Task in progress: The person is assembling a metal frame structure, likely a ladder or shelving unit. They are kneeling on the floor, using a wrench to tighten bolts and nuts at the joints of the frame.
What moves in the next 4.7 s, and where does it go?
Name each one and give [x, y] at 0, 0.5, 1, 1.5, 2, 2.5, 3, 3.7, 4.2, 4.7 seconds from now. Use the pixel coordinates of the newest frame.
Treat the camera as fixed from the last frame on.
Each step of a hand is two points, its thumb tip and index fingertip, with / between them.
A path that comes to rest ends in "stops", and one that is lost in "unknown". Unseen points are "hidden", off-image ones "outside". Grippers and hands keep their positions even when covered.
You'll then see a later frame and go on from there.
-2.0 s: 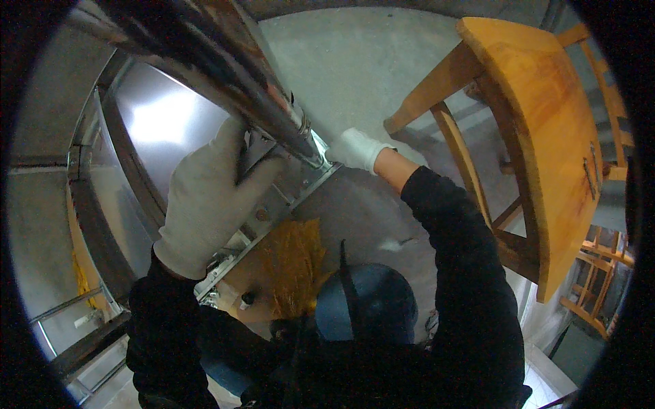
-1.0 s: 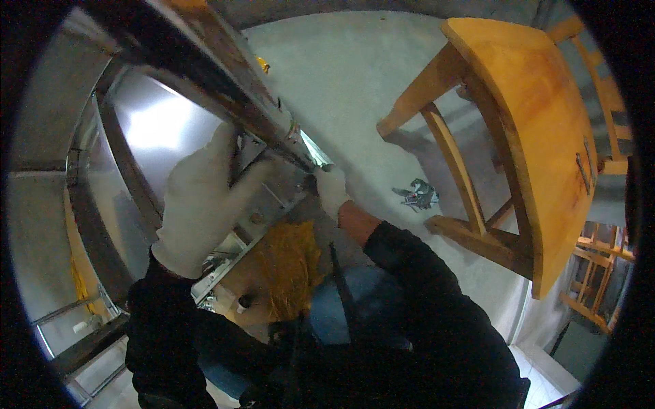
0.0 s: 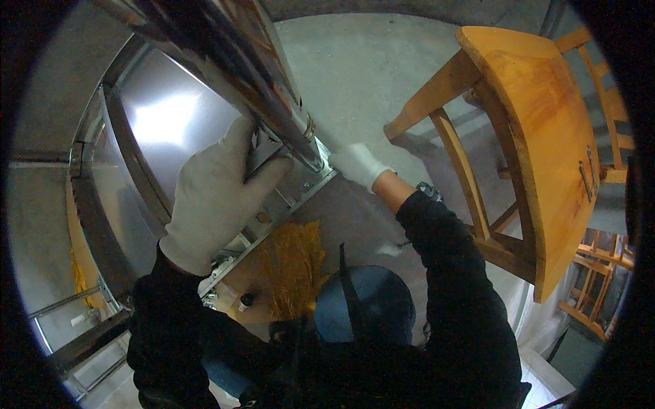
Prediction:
small metal wrench: [331, 164] [330, 167] [331, 169] [332, 171] [344, 163] [332, 163] [327, 166] [337, 164] stops
right hand: [339, 164]/[340, 163] [344, 165]/[346, 164] [340, 169]/[343, 168] [322, 171]/[319, 171] [348, 165]/[346, 162] [341, 164]/[337, 162] [337, 162]/[337, 160] [338, 164]/[338, 161] [339, 161]/[339, 160] [343, 159]/[341, 159]

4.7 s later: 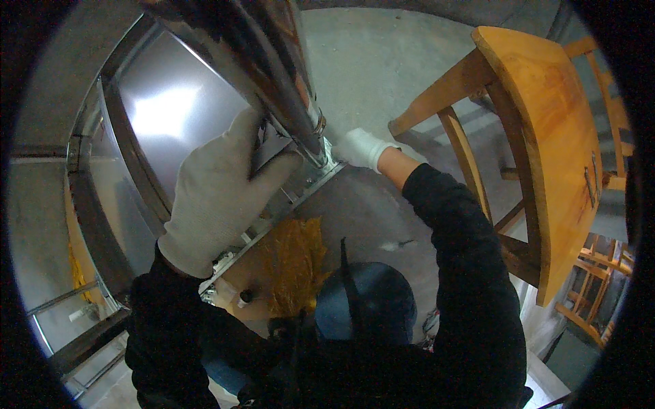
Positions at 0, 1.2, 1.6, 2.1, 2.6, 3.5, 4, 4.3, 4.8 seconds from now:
right hand: [346, 154]/[344, 154] [344, 159]/[341, 158] [344, 156]/[341, 155] [342, 157]/[344, 157] [337, 165]/[339, 165] [328, 160]/[327, 161] [343, 159]/[345, 155] [338, 159]/[337, 154] [344, 156]/[342, 154]

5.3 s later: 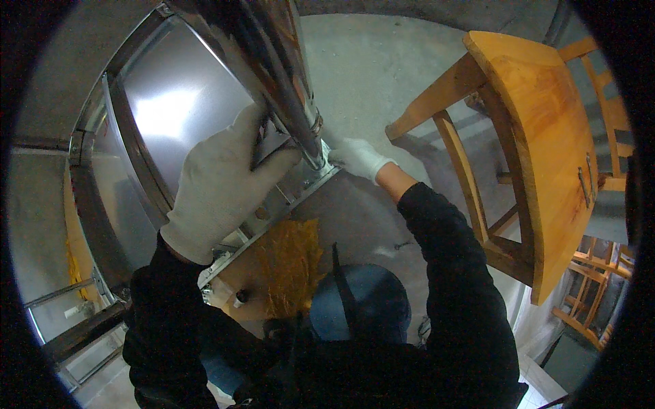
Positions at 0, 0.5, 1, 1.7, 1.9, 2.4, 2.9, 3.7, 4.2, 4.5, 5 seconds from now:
right hand: [338, 161]/[336, 160] [335, 161]/[335, 159] [323, 167]/[324, 166] [337, 158]/[333, 153] [335, 164]/[333, 158] [335, 162]/[334, 160] [335, 163]/[335, 162] [324, 164]/[326, 164] [339, 159]/[336, 154] stops

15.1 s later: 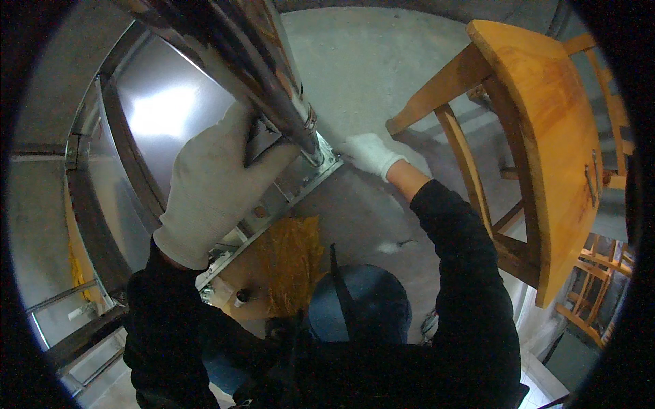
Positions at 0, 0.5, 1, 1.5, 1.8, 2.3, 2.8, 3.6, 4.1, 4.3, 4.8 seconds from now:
small metal wrench: [343, 154] [338, 158] [333, 160] [332, 159] [331, 161] [330, 162] [329, 164] [335, 159] [330, 162] hidden hidden
right hand: [344, 155]/[341, 153] [341, 156]/[341, 154] [341, 155]/[337, 153] [340, 156]/[337, 154] [339, 160]/[338, 158] [334, 162]/[337, 159] [317, 163]/[317, 164] [339, 163]/[340, 161] [341, 159]/[341, 158] [339, 159]/[339, 157] [340, 168]/[341, 165]

